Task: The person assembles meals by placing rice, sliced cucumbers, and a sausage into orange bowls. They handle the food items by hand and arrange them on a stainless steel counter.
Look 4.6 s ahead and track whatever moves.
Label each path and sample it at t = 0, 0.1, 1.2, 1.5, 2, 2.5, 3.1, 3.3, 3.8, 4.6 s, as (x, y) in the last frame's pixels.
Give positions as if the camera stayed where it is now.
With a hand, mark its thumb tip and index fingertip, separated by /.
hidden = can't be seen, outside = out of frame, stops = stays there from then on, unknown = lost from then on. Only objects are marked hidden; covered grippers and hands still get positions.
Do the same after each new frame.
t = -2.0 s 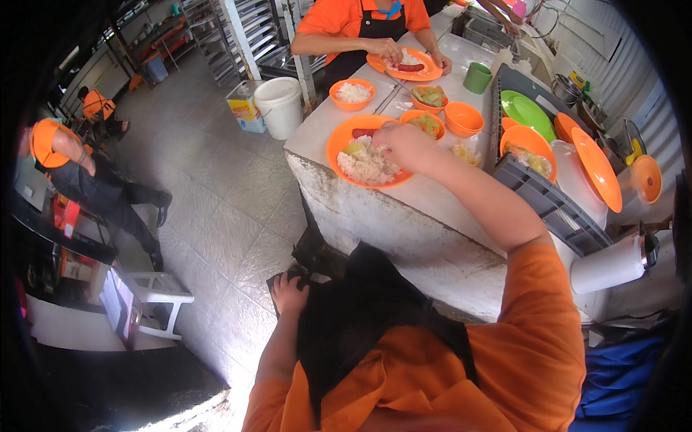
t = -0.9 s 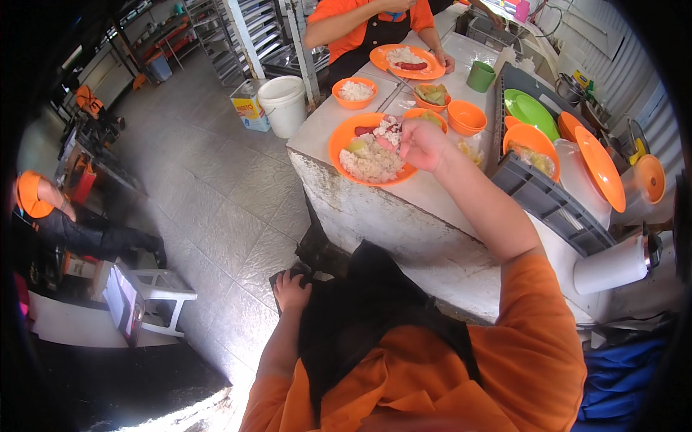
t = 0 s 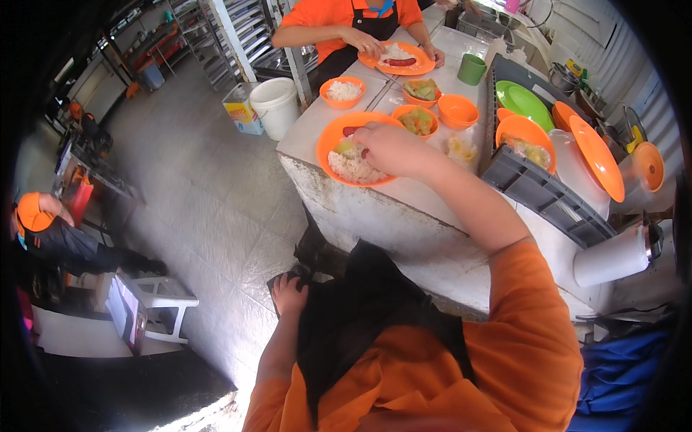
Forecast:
large orange bowl of rice: (362, 149) (362, 149) (362, 149) (362, 149) (362, 149) (362, 149) (365, 154) (352, 180) (345, 253) (328, 255)
long red sausage: (355, 131) (355, 131) (355, 131) (355, 131) (355, 131) (355, 131) (359, 134) (342, 159) (334, 181) (318, 227)
left hand: (307, 288)/(300, 280) (309, 289)/(304, 282) (364, 311)/(365, 305) (364, 307)/(370, 300) (317, 264)/(322, 270) (312, 211)/(312, 202) (345, 172)/(337, 163) (333, 204)/(325, 189) (323, 281)/(312, 255) (309, 289)/(298, 261)
right hand: (371, 155)/(362, 145) (372, 154)/(362, 143) (365, 176)/(362, 160) (362, 176)/(360, 162) (363, 169)/(357, 163) (365, 148)/(366, 145) (366, 159)/(367, 155) (356, 182)/(356, 177) (338, 262)/(317, 250) (327, 289)/(314, 284)

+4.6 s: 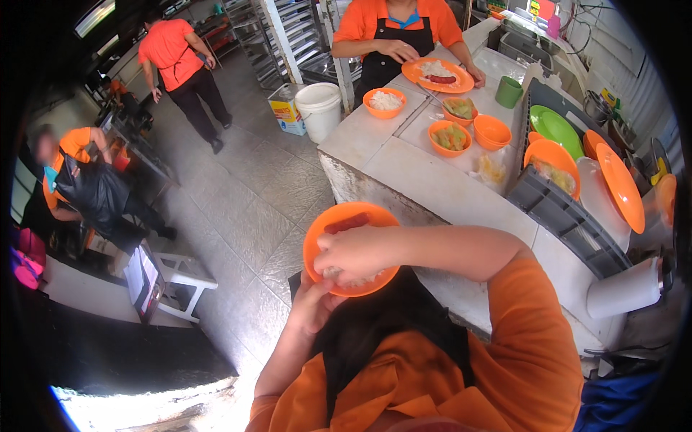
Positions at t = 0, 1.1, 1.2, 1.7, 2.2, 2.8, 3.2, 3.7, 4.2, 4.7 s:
large orange bowl of rice: (353, 249) (359, 239) (360, 239) (355, 234) (365, 245) (365, 247) (362, 246) (360, 245) (335, 244) (317, 264)
long red sausage: (347, 224) (349, 216) (349, 216) (344, 209) (357, 221) (356, 223) (351, 223) (350, 223) (322, 220) (293, 226)
small red sausage piece: hidden (358, 252) (359, 251) (363, 243) hidden hidden hidden hidden hidden (311, 242)
pale green cucumber slice: hidden (383, 219) (384, 220) hidden hidden hidden hidden hidden hidden (363, 250)
clump of white rice: hidden hidden hidden hidden hidden hidden hidden hidden (332, 233) (295, 240)
left hand: (330, 279)/(323, 254) (339, 274)/(333, 251) (341, 273)/(335, 251) (344, 268)/(327, 246) (351, 275)/(337, 256) (350, 278)/(336, 260) (347, 277)/(333, 260) (347, 276)/(332, 259) (314, 277)/(305, 255) (269, 299)/(279, 255)
right hand: (347, 281)/(335, 275) (460, 128)/(450, 132) (471, 133)/(469, 138) (375, 234)/(351, 223) (365, 277)/(344, 267) (366, 274)/(355, 263) (376, 271)/(352, 263) (373, 261)/(365, 259) (335, 240)/(326, 236) (318, 238)/(280, 239)

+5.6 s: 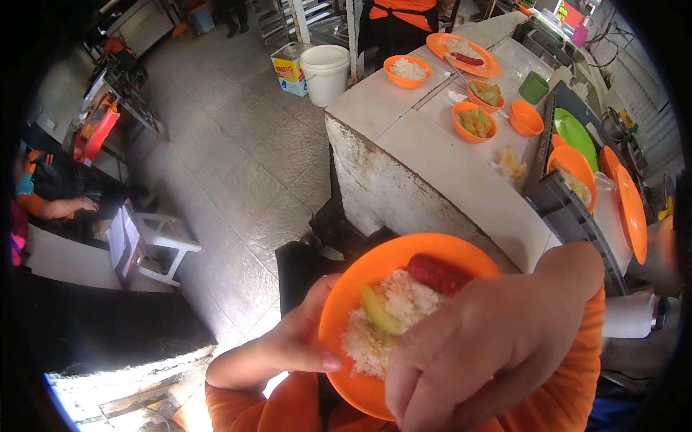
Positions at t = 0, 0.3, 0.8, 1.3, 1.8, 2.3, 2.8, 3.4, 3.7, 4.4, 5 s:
large orange bowl of rice: (413, 326) (409, 317) (408, 162) (401, 142) (407, 135) stops
long red sausage: (440, 275) (427, 258) (393, 134) (393, 119) (398, 116) stops
pale green cucumber slice: hidden hidden hidden hidden hidden (437, 130) (436, 123) hidden hidden (423, 92) (529, 377)
left hand: (340, 362)/(361, 276) (345, 346)/(364, 266) (387, 183)/(368, 164) (380, 164)/(367, 152) (370, 151)/(373, 149) (315, 268)/(296, 249) stops
right hand: outside (422, 355)/(382, 358) (416, 154)/(402, 142) (425, 128)/(427, 122) (422, 129)/(417, 126) (447, 120)/(446, 115) (449, 127)/(441, 114) (438, 123)/(436, 109) (439, 120)/(435, 109) (435, 96)/(439, 92) (538, 361)/(522, 345)

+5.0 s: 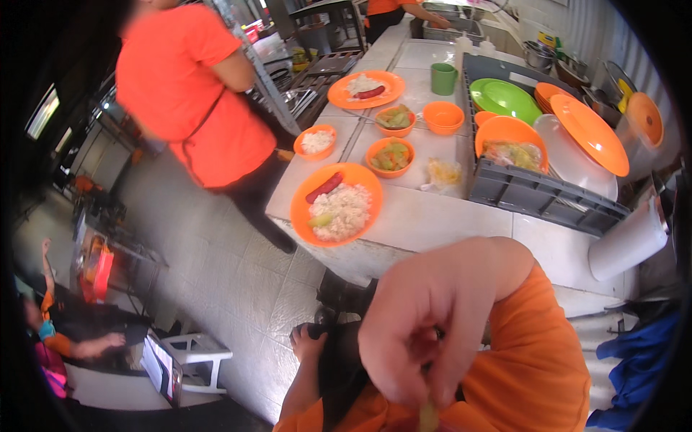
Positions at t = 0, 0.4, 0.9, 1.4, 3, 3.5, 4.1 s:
right hand: (433, 401)/(399, 392) outside (330, 187)/(323, 183) (330, 214)/(326, 207) (349, 180)/(344, 178) (354, 177)/(343, 170) (338, 180)/(329, 168)

